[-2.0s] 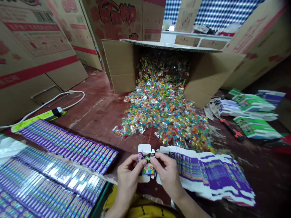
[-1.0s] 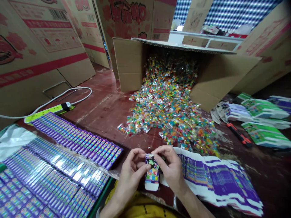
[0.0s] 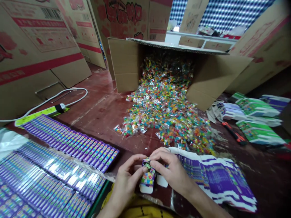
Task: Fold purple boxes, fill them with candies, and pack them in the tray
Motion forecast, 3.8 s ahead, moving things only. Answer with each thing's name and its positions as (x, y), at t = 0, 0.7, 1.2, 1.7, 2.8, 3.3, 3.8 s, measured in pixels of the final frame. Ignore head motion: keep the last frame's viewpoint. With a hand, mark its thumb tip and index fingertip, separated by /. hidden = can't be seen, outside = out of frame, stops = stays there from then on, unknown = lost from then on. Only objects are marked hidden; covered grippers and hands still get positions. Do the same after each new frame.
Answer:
small purple candy box: (148, 174) (145, 158) (151, 159) (148, 158) (149, 166) (141, 168) (119, 162)
small clear candy packet: hidden (173, 128) (154, 147) hidden hidden hidden hidden
left hand: (146, 167)/(145, 159) (146, 166)/(147, 155) (152, 167)/(153, 154) (148, 165)/(141, 147) (146, 169)/(142, 154) (141, 168)/(141, 156) (122, 165)/(122, 158)
right hand: (151, 162)/(149, 165) (172, 133)/(171, 135) (157, 143)/(157, 145) (157, 153)/(153, 147) (148, 155)/(151, 156) (143, 184)/(141, 155) (145, 163)/(146, 142)

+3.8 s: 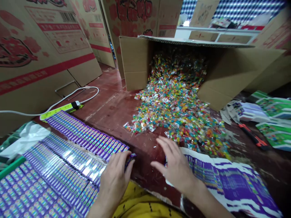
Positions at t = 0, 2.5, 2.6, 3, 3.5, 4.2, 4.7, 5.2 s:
small purple candy box: hidden (167, 173) (167, 166) (164, 171) (165, 177) (164, 173) (167, 175) (164, 171)
left hand: (133, 161)/(132, 154) (173, 184)/(175, 168) (170, 174)/(171, 162) (172, 174)/(160, 149) (166, 176)/(168, 161) (163, 175)/(164, 156) (165, 172)/(166, 152) (162, 165)/(162, 154)

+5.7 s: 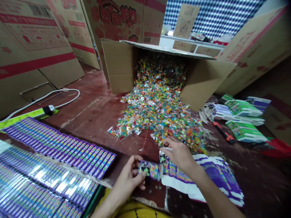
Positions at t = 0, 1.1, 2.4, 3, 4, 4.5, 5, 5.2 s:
small purple candy box: (150, 170) (149, 162) (148, 170) (146, 169) (125, 172) (123, 168) (125, 169) (118, 167)
row of filled purple boxes: (59, 145) (59, 145) (59, 145) (59, 145) (59, 145) (60, 153) (66, 155) (70, 153)
left hand: (148, 172)/(143, 162) (147, 168)/(144, 150) (146, 171)/(142, 155) (144, 167)/(142, 155) (102, 185)/(100, 159) outside unknown
right hand: (162, 151)/(163, 146) (156, 150)/(149, 147) (147, 160)/(149, 158) (149, 182)/(143, 153) (120, 188)/(124, 156) (118, 183)/(118, 150) (108, 168)/(115, 173) (106, 165)/(111, 167)

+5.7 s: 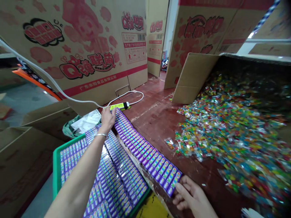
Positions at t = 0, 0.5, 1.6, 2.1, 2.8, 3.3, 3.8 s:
small purple candy box: (175, 183) (178, 190) (178, 190) (178, 190) (178, 190) (178, 190) (177, 187)
left hand: (115, 109)/(112, 105) (106, 145)/(106, 133) (124, 149)/(120, 138) (125, 155)/(118, 143) (134, 162)/(127, 148) (156, 182)/(162, 172) (173, 213)/(179, 202)
right hand: (175, 183)/(175, 188) (164, 131)/(152, 126) (150, 131)/(140, 128) (157, 132)/(146, 128) (177, 150)/(173, 135) (182, 210)/(188, 180) (183, 202)/(178, 165)

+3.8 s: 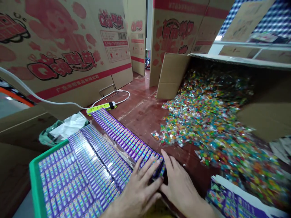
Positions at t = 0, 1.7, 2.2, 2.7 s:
small purple candy box: (157, 168) (161, 172) (154, 178) (156, 176)
small purple candy box: (162, 171) (165, 174) (158, 181) (160, 179)
row of filled purple boxes: (124, 137) (130, 145) (118, 150) (119, 149)
left hand: (157, 191)/(163, 181) (105, 115)/(103, 112) (97, 119)/(94, 116) (97, 121)/(94, 119)

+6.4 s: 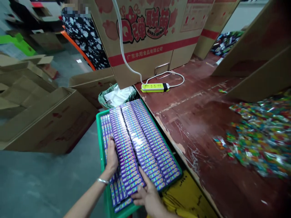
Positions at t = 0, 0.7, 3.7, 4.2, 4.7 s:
left hand: (116, 142)/(115, 134) (119, 154)/(116, 146) unknown

